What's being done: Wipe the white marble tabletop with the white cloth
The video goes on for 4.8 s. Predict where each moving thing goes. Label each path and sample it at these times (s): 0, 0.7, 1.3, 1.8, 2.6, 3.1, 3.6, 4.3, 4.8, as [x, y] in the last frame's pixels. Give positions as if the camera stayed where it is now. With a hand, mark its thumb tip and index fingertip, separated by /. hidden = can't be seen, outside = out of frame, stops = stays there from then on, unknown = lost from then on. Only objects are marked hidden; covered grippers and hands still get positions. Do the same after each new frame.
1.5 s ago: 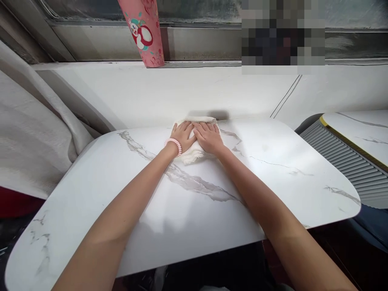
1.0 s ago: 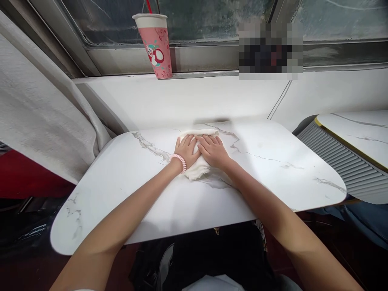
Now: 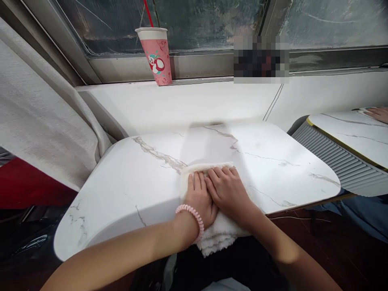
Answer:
white cloth: [213, 207] [199, 188] [181, 149] [181, 143] [171, 187] [159, 211] [151, 168] [150, 144] [137, 149]
left hand: [216, 199]/[208, 178] [202, 179]/[198, 163] [178, 140]/[181, 135] [177, 134]/[178, 130] [167, 183]/[169, 167] [152, 203]/[164, 181] [151, 160]/[157, 151] [145, 135]/[148, 140] [133, 143]/[136, 140]
right hand: [207, 178]/[208, 182] [198, 160]/[193, 161] [181, 133]/[179, 136] [177, 130]/[175, 130] [166, 178]/[158, 168] [132, 212]/[126, 203] [130, 160]/[129, 156] [137, 133]/[140, 133] [120, 140]/[125, 138]

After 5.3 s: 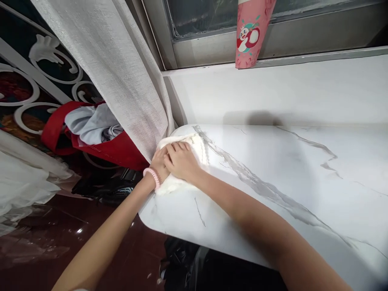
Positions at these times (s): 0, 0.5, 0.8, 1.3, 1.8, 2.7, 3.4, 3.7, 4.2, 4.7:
white cloth: [181, 163] [171, 209] [176, 183] [203, 137] [213, 141] [239, 204] [243, 155] [249, 140] [261, 149] [274, 190]
right hand: [165, 155]/[167, 150] [149, 204]/[152, 187] [162, 170]/[164, 165] [195, 125]/[194, 125] [207, 129]/[205, 129] [230, 190]/[221, 179] [241, 141]/[236, 139] [247, 125]/[243, 126] [260, 134]/[255, 133] [271, 173]/[262, 171]

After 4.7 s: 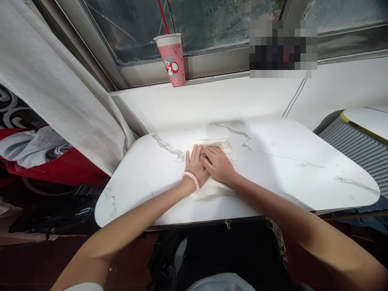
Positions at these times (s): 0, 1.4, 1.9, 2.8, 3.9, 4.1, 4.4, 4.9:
white cloth: [211, 170] [221, 140] [223, 131] [228, 141] [259, 174] [260, 175] [261, 173] [261, 156]
left hand: [208, 163]/[207, 149] [221, 137]/[219, 128] [222, 125]/[221, 120] [229, 135]/[226, 128] [272, 176]/[261, 154] [272, 178]/[263, 156] [275, 174]/[266, 152] [273, 155]/[265, 139]
right hand: [203, 158]/[199, 158] [215, 130]/[216, 134] [218, 119]/[219, 124] [226, 129]/[224, 133] [260, 160]/[250, 157] [256, 162]/[250, 161] [260, 159]/[253, 156] [260, 144]/[255, 143]

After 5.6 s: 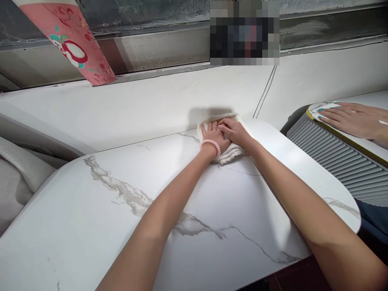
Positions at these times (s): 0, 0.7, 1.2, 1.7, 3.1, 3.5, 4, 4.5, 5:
white cloth: [223, 138] [229, 156] [274, 207] [287, 192] [263, 141] [296, 172] [297, 196] [294, 201] [266, 178]
left hand: [230, 134]/[224, 124] [239, 153]/[230, 138] [290, 210]/[270, 178] [307, 188]/[284, 164] [277, 136]/[262, 128] [312, 170]/[291, 153] [323, 193]/[300, 168] [317, 199]/[293, 173] [281, 177]/[267, 158]
right hand: [219, 127]/[219, 130] [225, 147]/[222, 144] [273, 198]/[261, 187] [288, 177]/[279, 173] [264, 129]/[257, 129] [299, 159]/[286, 153] [309, 178]/[294, 170] [300, 183]/[286, 174] [268, 164]/[261, 159]

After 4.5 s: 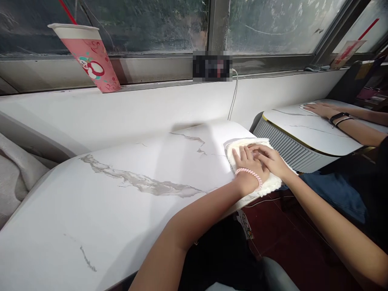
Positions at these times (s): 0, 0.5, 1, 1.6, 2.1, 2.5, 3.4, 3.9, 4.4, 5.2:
white cloth: [255, 168] [238, 157] [216, 137] [209, 135] [208, 149] [214, 170] [226, 182] [201, 173] [185, 148] [181, 140]
left hand: [266, 164]/[254, 152] [246, 155]/[238, 145] [221, 132]/[217, 128] [213, 131]/[208, 125] [215, 146]/[208, 137] [225, 168]/[213, 152] [240, 186]/[223, 165] [212, 170]/[205, 156] [187, 145]/[185, 137] [180, 136]/[179, 132]
right hand: [255, 154]/[248, 151] [237, 146]/[233, 144] [215, 126]/[213, 128] [207, 126]/[205, 128] [205, 140]/[202, 140] [209, 168]/[206, 156] [227, 209]/[211, 166] [200, 191]/[191, 157] [176, 159]/[174, 138] [174, 135]/[170, 132]

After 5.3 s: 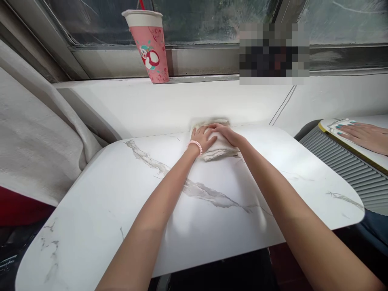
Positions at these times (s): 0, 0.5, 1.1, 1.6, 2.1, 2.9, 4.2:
white cloth: [215, 140] [212, 165] [222, 202] [220, 226] [195, 179] [175, 144] [143, 233]
left hand: [215, 136]/[213, 130] [211, 162]/[210, 149] [226, 204]/[224, 177] [226, 217]/[220, 192] [199, 176]/[200, 160] [174, 135]/[178, 131] [136, 225]/[145, 198]
right hand: [211, 130]/[205, 128] [207, 155]/[203, 147] [214, 188]/[212, 181] [215, 207]/[206, 190] [193, 169]/[192, 161] [171, 132]/[172, 128] [129, 227]/[135, 198]

